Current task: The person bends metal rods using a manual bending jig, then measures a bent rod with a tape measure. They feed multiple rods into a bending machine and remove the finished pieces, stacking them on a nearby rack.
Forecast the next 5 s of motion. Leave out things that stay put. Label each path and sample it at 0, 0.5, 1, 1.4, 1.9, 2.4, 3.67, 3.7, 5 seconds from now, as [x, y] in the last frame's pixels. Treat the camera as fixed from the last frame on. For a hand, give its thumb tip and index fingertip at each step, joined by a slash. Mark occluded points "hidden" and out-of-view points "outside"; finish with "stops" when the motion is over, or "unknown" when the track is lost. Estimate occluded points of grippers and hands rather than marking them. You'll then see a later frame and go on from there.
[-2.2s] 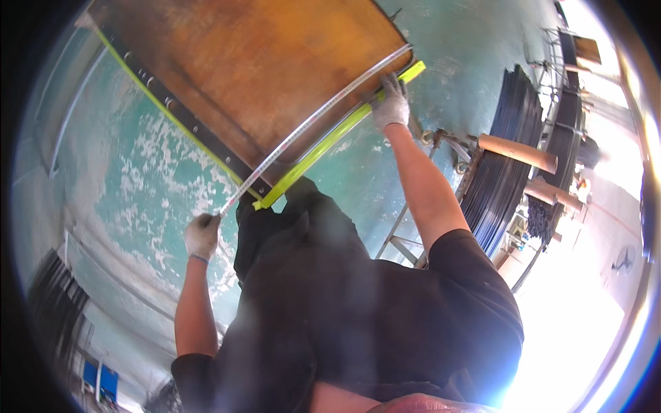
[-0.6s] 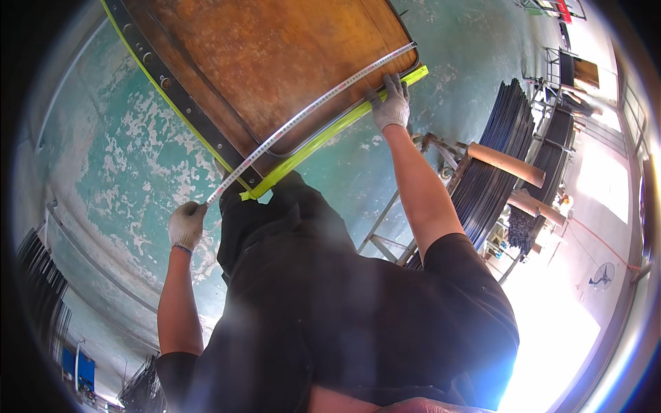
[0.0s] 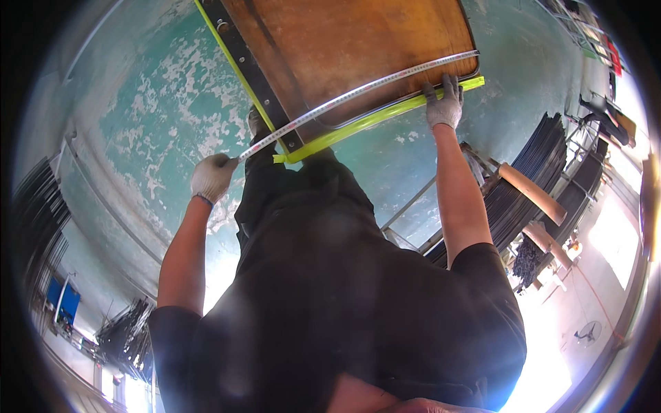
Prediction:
tape measure: [346, 97] [346, 98] [348, 94] [300, 87] hidden hidden hidden hidden hidden
U-shaped bent metal rod: [384, 106] [384, 106] [384, 106] [388, 104] [403, 93] [419, 94] hidden hidden hidden
left hand: [236, 159]/[227, 167] [237, 161]/[228, 169] [233, 162]/[225, 168] [258, 138]/[255, 140] [307, 125]/[296, 117] [312, 147]/[304, 127] [225, 11]/[234, 16] [219, 5]/[229, 9] unknown
right hand: [425, 86]/[447, 76] [427, 87]/[446, 76] [421, 88]/[442, 77] [418, 89]/[436, 78] [456, 64]/[467, 57] [478, 51]/[479, 50] unknown

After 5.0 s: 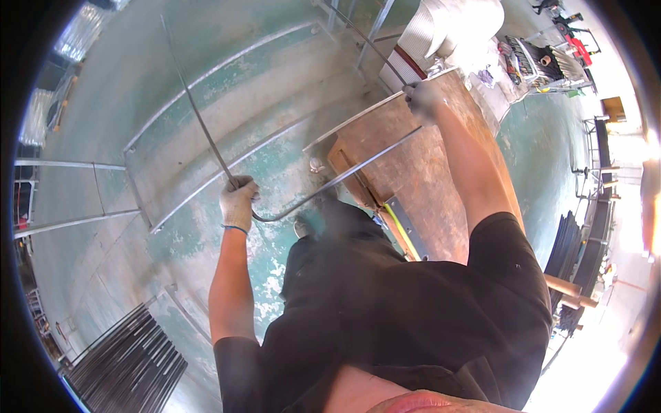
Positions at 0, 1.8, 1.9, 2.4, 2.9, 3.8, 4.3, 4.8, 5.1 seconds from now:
U-shaped bent metal rod: [343, 177] [353, 124] [356, 123] [356, 122] [364, 129] [307, 331] outside outside outside
left hand: [252, 183]/[251, 180] [291, 143]/[286, 149] [293, 140]/[288, 147] [292, 140]/[286, 145] [282, 151]/[279, 157] [288, 396]/[284, 394] outside outside outside
right hand: [403, 88]/[403, 93] [392, 62]/[388, 61] [397, 62]/[394, 60] [397, 63]/[392, 62] [405, 57]/[402, 59] [283, 243]/[270, 239] [233, 412]/[230, 407] outside outside

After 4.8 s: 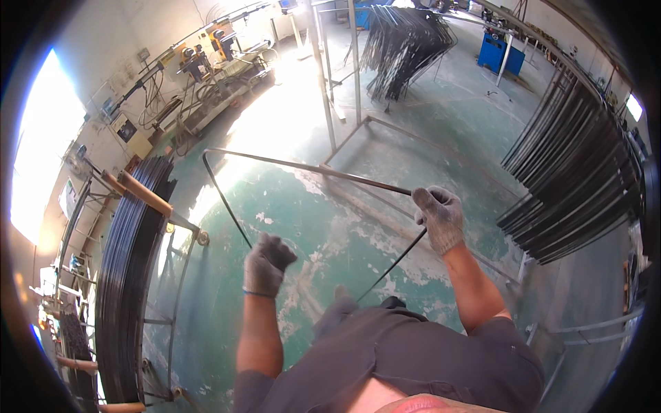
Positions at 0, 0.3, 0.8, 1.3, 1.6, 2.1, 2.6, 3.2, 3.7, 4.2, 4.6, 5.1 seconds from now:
U-shaped bent metal rod: [315, 169] [270, 105] [257, 39] [272, 23] [303, 13] hidden hidden hidden hidden hidden hidden hidden
left hand: [262, 233]/[275, 241] [258, 218]/[261, 221] [247, 162]/[248, 163] [247, 127]/[247, 128] [243, 100]/[244, 101] [270, 73]/[270, 75] [255, 84]/[257, 86] [201, 141]/[203, 141] [175, 139]/[176, 142] [171, 157]/[173, 158] [155, 166]/[157, 166] [155, 164]/[157, 164]
right hand: [417, 189]/[426, 211] [333, 102]/[349, 124] [287, 47]/[290, 58] [292, 30]/[294, 39] [320, 23]/[320, 30] [378, 17]/[385, 23] [303, 88]/[305, 89] [217, 111]/[218, 113] [163, 149]/[160, 152] [145, 178]/[141, 179] stops

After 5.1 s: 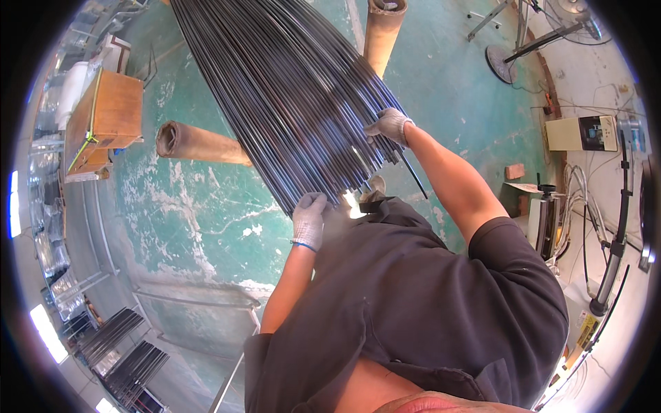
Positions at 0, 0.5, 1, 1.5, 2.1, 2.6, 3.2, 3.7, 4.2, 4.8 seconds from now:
bundle of dark metal rods: [351, 103] [370, 120] [362, 194] [422, 254] [503, 285] [515, 304] [514, 310] [507, 331] [510, 337] [504, 324]
left hand: [323, 196]/[326, 198] [347, 169]/[350, 173] [367, 123]/[370, 127] [503, 224]/[503, 215] [586, 267]/[586, 264] [571, 277]/[567, 279] [576, 265]/[572, 270] [564, 287]/[559, 292] [569, 269]/[563, 273] [560, 279]/[554, 289]
right hand: [368, 130]/[373, 130] [401, 169]/[408, 185] [434, 319]/[439, 321] [457, 378]/[460, 377] [495, 374]/[496, 370] [518, 382]/[518, 378] [516, 384]/[516, 380] [518, 376]/[519, 373] [516, 383]/[514, 378] [516, 381]/[515, 378]

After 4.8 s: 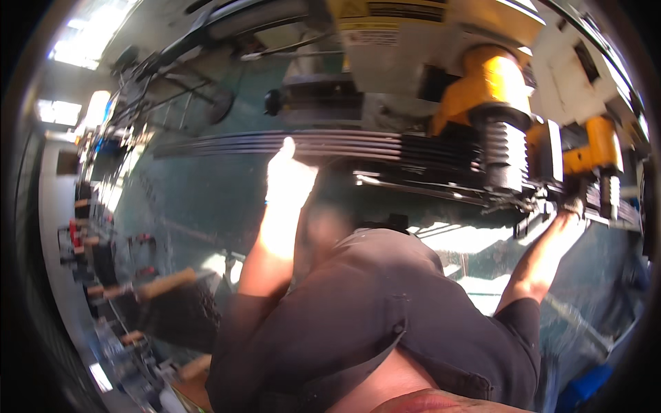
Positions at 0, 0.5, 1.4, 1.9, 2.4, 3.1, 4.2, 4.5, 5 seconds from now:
bundle of dark metal rods: [470, 157] [488, 153] [363, 146] [407, 153] [466, 164] [466, 164] [466, 164] [528, 146] [518, 139]
left hand: [287, 144]/[295, 162] [223, 159]/[233, 157] [167, 142]/[173, 138] [155, 151]/[167, 143] [274, 184]/[281, 184] [325, 164]/[330, 165] [315, 181]/[320, 184] [284, 136]/[278, 149] [254, 109]/[263, 113]
right hand: [567, 165]/[560, 165] [565, 168]/[559, 167] [443, 263]/[440, 261] [428, 242]/[423, 248] [435, 263]/[431, 268] [467, 262]/[462, 270] [514, 231]/[509, 230] [579, 181]/[567, 170] [579, 161]/[573, 156]

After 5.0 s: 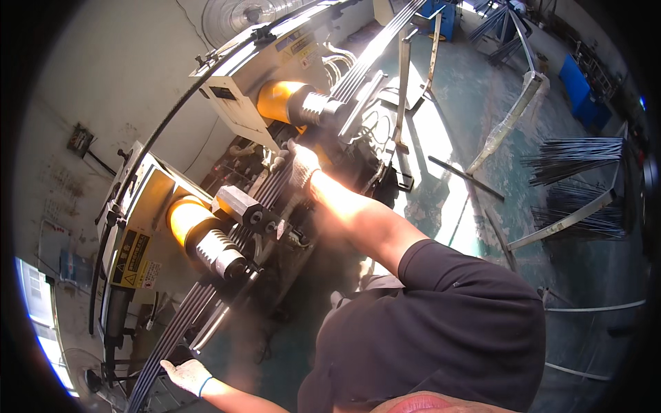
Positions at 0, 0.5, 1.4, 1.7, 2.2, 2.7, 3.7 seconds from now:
left hand: [163, 361]/[169, 359] [76, 327]/[81, 319] [80, 202]/[83, 203] [80, 202]/[78, 196] [77, 205]/[75, 203] [79, 213]/[75, 206] [85, 260]/[77, 251]
right hand: [293, 139]/[286, 145] [289, 142]/[283, 149] [292, 140]/[286, 148] [292, 140]/[286, 146] [291, 141]/[285, 148] [291, 144]/[284, 150] [294, 157]/[290, 162]

